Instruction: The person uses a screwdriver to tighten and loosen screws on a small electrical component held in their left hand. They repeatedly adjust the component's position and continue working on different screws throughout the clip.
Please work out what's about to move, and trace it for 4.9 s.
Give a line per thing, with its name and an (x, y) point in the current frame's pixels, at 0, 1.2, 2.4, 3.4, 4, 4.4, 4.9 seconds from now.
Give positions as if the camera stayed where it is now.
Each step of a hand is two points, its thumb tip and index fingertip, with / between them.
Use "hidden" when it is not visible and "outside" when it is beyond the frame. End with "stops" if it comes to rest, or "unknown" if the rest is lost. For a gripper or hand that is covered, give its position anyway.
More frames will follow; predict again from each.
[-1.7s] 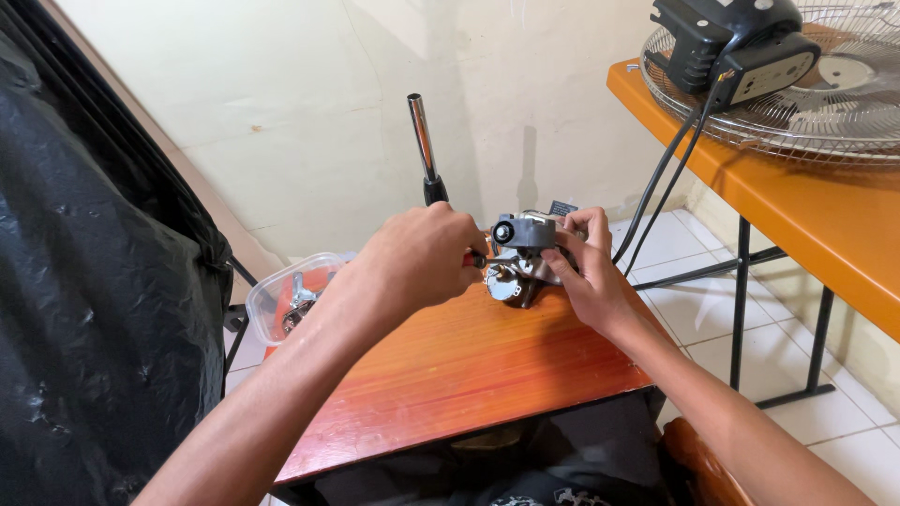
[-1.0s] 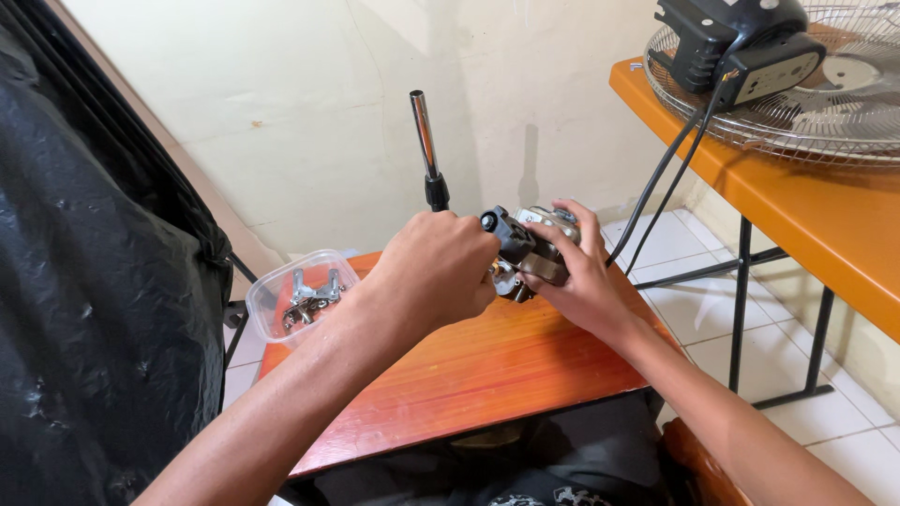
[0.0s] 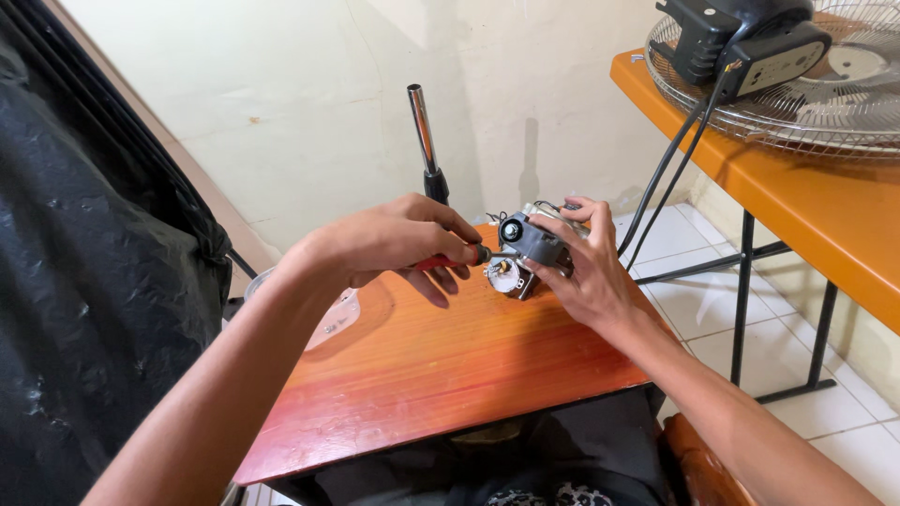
red and black screwdriver: (461, 257) (472, 259) (461, 255) (480, 250) (470, 251) (463, 251) (471, 254)
left hand: (467, 251)/(474, 249) (484, 263)/(460, 275) (464, 266)/(463, 262) (468, 259)/(449, 252) (451, 260)/(477, 249) (473, 270)/(462, 231) (475, 258)/(471, 254)
right hand: (524, 266)/(532, 221) (536, 255)/(533, 218) (531, 256)/(532, 219) (531, 253)/(528, 219) (533, 253)/(532, 222) (534, 257)/(532, 223) (543, 257)/(533, 226)

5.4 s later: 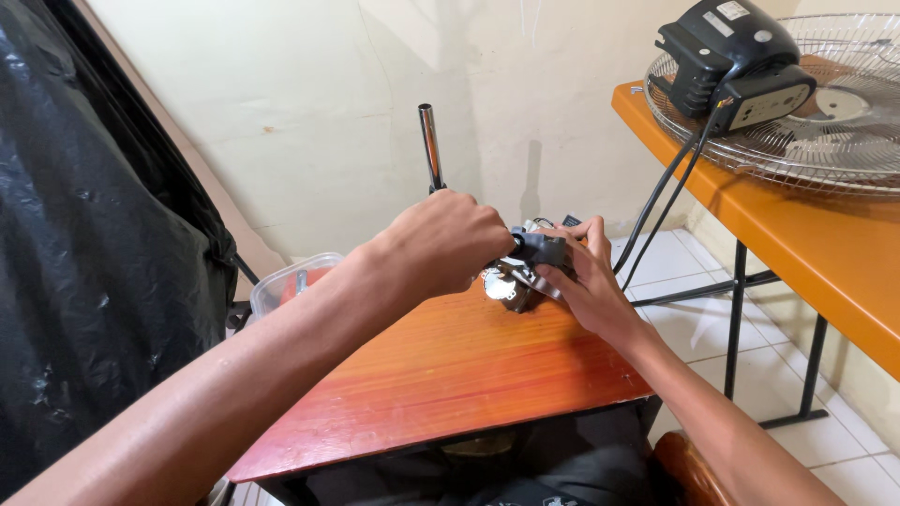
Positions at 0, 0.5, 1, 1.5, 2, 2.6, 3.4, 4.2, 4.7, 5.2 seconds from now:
red and black screwdriver: (469, 268) (467, 272) (470, 273) (472, 274) (470, 269) (479, 261) hidden hidden (481, 260) (476, 314)
left hand: (461, 251)/(465, 255) (495, 267)/(458, 285) (464, 275)/(454, 278) (464, 283)/(486, 277) (462, 283)/(473, 271) (474, 264)/(474, 252) (473, 255)/(458, 267) (460, 255)/(452, 259) (453, 271)/(453, 255) (499, 329)/(512, 310)

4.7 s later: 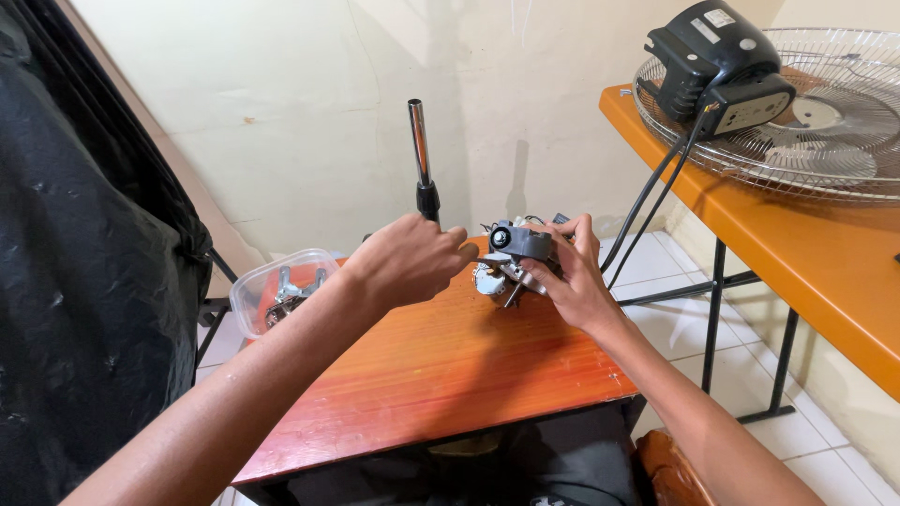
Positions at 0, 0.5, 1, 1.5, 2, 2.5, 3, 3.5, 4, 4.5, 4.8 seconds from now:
red and black screwdriver: (472, 259) (467, 314) (481, 312) (483, 310) (470, 298) (474, 307) (470, 284) (471, 283) (467, 287) (473, 291) (475, 292)
left hand: (444, 269)/(445, 254) (489, 328)/(502, 310) (498, 312)/(511, 297) (508, 315)/(501, 295) (489, 295)/(492, 276) (495, 301)/(492, 282) (492, 285)/(498, 262) (497, 281)/(492, 276) (500, 284)/(500, 267) (507, 284)/(505, 271) (504, 284)/(511, 270)
right hand: (522, 263)/(522, 230) (523, 264)/(522, 232) (526, 256)/(528, 227) (541, 247)/(530, 226) (534, 263)/(530, 229) (540, 245)/(530, 224) (527, 258)/(529, 239) (533, 238)/(529, 230) (536, 240)/(551, 212) (525, 254)/(552, 220) (536, 247)/(542, 212)

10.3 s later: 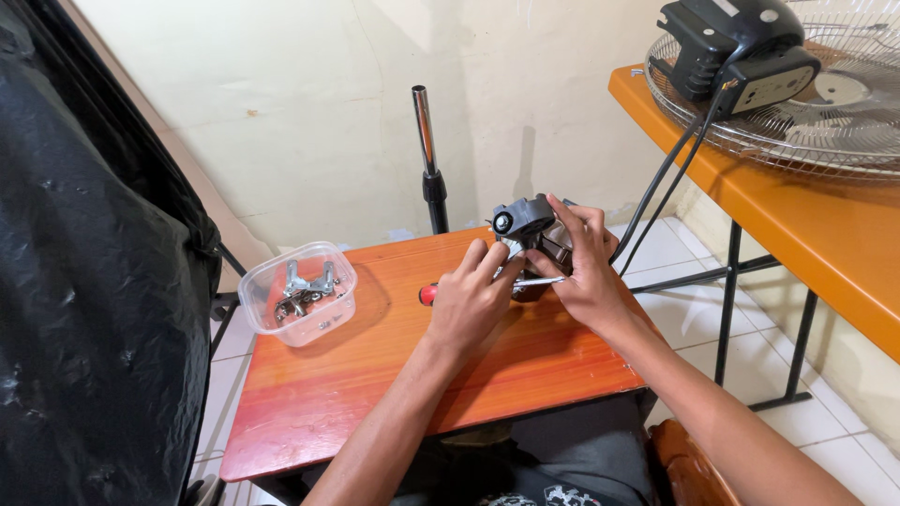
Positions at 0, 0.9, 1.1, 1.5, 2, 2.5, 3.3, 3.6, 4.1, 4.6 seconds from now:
red and black screwdriver: (488, 287) (484, 280) (488, 277) (490, 280) (489, 287) (489, 280) (491, 284) (490, 283) (446, 291) (451, 292)
left hand: (505, 281)/(518, 256) (511, 266)/(511, 252) (510, 269)/(510, 254) (510, 276)/(512, 256) (509, 281)/(519, 254) (508, 274)/(512, 255) (509, 279)/(504, 269) (506, 288)/(503, 264) (473, 274)/(461, 266) (482, 278)/(474, 269)
right hand: (528, 259)/(549, 199) (530, 265)/(548, 199) (528, 265)/(549, 199) (532, 268)/(549, 198) (530, 261)/(549, 199) (535, 266)/(557, 206) (527, 270)/(536, 252) stops

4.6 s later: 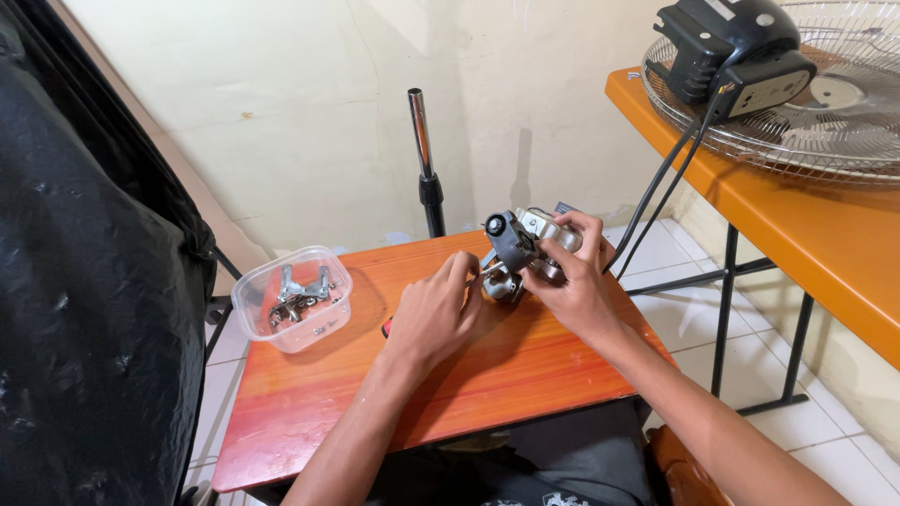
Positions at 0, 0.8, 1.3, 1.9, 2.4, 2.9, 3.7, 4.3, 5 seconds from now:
red and black screwdriver: (447, 297) (458, 298) (456, 293) (447, 291) (437, 281) (472, 278) (481, 243) (472, 250) (457, 251)
left hand: (478, 283)/(470, 273) (475, 299)/(478, 280) (477, 289)/(483, 269) (470, 286)/(479, 270) (459, 286)/(479, 261) (451, 300)/(480, 268) (470, 232)/(461, 212) (443, 234)/(432, 215) (422, 230)/(419, 233)

